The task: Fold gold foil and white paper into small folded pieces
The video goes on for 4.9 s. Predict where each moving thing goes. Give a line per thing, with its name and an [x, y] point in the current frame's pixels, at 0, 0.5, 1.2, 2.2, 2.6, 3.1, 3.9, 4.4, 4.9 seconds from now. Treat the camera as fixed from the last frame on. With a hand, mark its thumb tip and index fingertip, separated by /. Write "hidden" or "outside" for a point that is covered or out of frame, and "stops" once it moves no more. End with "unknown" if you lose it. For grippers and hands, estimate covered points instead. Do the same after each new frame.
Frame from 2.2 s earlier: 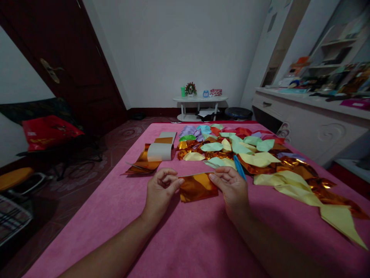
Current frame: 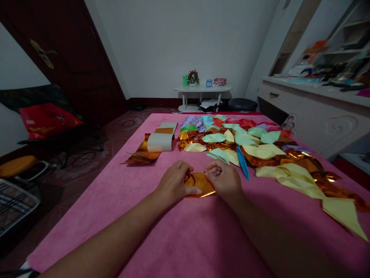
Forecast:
gold foil sheet with white back: [200, 185] [199, 176] [201, 159] [202, 170] [200, 174] [201, 175] [202, 174] [203, 177] [198, 180]
left hand: [202, 192]/[192, 174] [196, 177]/[192, 171] [193, 163]/[193, 168] [195, 167]/[195, 173] [191, 164]/[192, 170] [192, 165]/[191, 173] [192, 165]/[187, 178] [195, 167]/[191, 178] [188, 173]/[188, 165]
right hand: [207, 172]/[207, 170] [211, 164]/[218, 160] [198, 169]/[201, 163] [211, 162]/[210, 163] [210, 163]/[209, 166] [212, 162]/[212, 168] [214, 162]/[213, 170] [215, 161]/[217, 174] [206, 169]/[212, 178]

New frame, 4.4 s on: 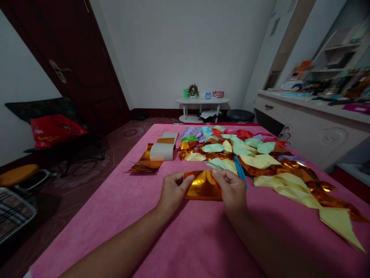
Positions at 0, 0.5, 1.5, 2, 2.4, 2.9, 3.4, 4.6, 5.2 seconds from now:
gold foil sheet with white back: [203, 185] [198, 189] [203, 182] [197, 177] [201, 201] [199, 200] [193, 193] [200, 175] [191, 177]
left hand: [195, 176]/[192, 187] [189, 182]/[189, 175] [196, 188]/[199, 184] [194, 172]/[194, 176] [199, 185]/[197, 192] [198, 183]/[196, 185] [191, 172]/[185, 175] [194, 174]/[189, 182] [182, 170]/[178, 175]
right hand: [214, 170]/[216, 183] [206, 179]/[212, 187] [220, 167]/[213, 168] [216, 166]/[210, 171] [205, 176]/[206, 180] [197, 183]/[200, 188] [200, 183]/[201, 186] [211, 171]/[215, 183] [203, 179]/[209, 188]

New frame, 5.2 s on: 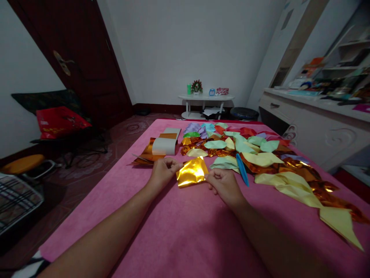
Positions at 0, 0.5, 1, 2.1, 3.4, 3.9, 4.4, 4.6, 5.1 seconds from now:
gold foil sheet with white back: [192, 172] [195, 175] [196, 175] [188, 176] [192, 172] [193, 175] [194, 176] [194, 176] [192, 164]
pale green folded paper piece: [224, 164] [224, 164] [224, 164] [224, 164] [221, 172] [221, 178] [216, 169] [212, 165] [210, 165]
left hand: [183, 165]/[180, 170] [197, 187]/[188, 188] [190, 182]/[186, 183] [178, 158]/[181, 163] [185, 169]/[186, 171] [183, 172]/[188, 173] [183, 173]/[188, 173] [185, 173]/[189, 173] [187, 167]/[186, 158]
right hand: [205, 175]/[210, 183] [206, 179]/[209, 186] [197, 178]/[199, 170] [200, 186]/[195, 172] [223, 170]/[221, 159] [224, 163]/[221, 157] [218, 172]/[212, 159] [218, 168]/[213, 158] [206, 166]/[206, 154]

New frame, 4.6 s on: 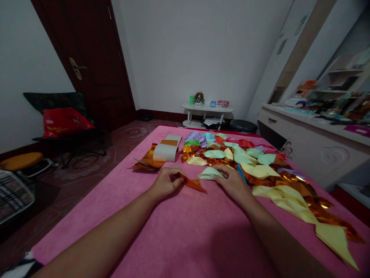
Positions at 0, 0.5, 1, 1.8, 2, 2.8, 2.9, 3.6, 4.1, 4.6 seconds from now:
gold foil sheet with white back: [193, 184] [191, 172] [195, 183] [194, 202] [196, 200] [193, 194] [196, 194] [195, 192] [196, 199] [188, 206]
left hand: [185, 180]/[188, 180] [186, 174]/[186, 165] [191, 177]/[192, 173] [198, 184]/[196, 188] [197, 182]/[193, 186] [192, 174]/[187, 176] [195, 178]/[191, 175] [197, 181]/[194, 177] [198, 180]/[196, 183] [195, 181]/[190, 191]
right hand: [217, 177]/[212, 167] [205, 174]/[206, 163] [202, 177]/[203, 171] [197, 182]/[198, 192] [202, 180]/[203, 188] [200, 181]/[203, 191] [202, 179]/[204, 189] [205, 179]/[206, 190] [208, 180]/[211, 192] [197, 187]/[201, 195]

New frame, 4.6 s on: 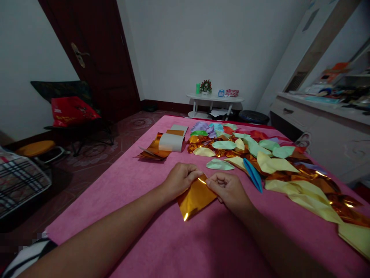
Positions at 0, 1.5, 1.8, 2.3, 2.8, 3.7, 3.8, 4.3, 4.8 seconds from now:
gold foil sheet with white back: [196, 197] [205, 178] [205, 178] [207, 173] [201, 172] [199, 177] [199, 178] [198, 179] [201, 173]
left hand: [203, 172]/[198, 182] [198, 174]/[197, 178] [199, 174]/[198, 178] [212, 195]/[219, 172] [198, 185]/[211, 176] [192, 183]/[189, 193] [191, 185]/[186, 193] [189, 191]/[183, 188] [193, 185]/[191, 184]
right hand: [206, 179]/[210, 187] [219, 170]/[223, 166] [217, 172]/[217, 170] [215, 178]/[209, 175] [217, 184]/[206, 180] [215, 190]/[212, 198] [214, 190]/[213, 198] [213, 190]/[216, 198] [213, 184]/[217, 193]

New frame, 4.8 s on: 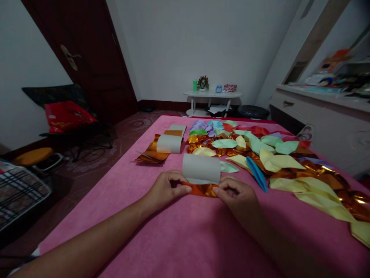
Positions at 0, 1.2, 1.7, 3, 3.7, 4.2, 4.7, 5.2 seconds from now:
gold foil sheet with white back: [201, 175] [205, 160] [204, 160] [206, 162] [201, 171] [199, 174] stops
left hand: [194, 189]/[191, 188] [197, 167]/[195, 173] [195, 166]/[190, 177] [197, 167]/[191, 176] [191, 177]/[183, 174] [188, 182]/[188, 178] [190, 182]/[195, 187] [199, 192]/[195, 184]
right hand: [215, 186]/[219, 196] [216, 169]/[222, 178] [220, 167]/[223, 178] [221, 167]/[225, 179] [212, 176]/[222, 179] [212, 183]/[212, 179] [213, 182]/[206, 187] [213, 183]/[207, 186]

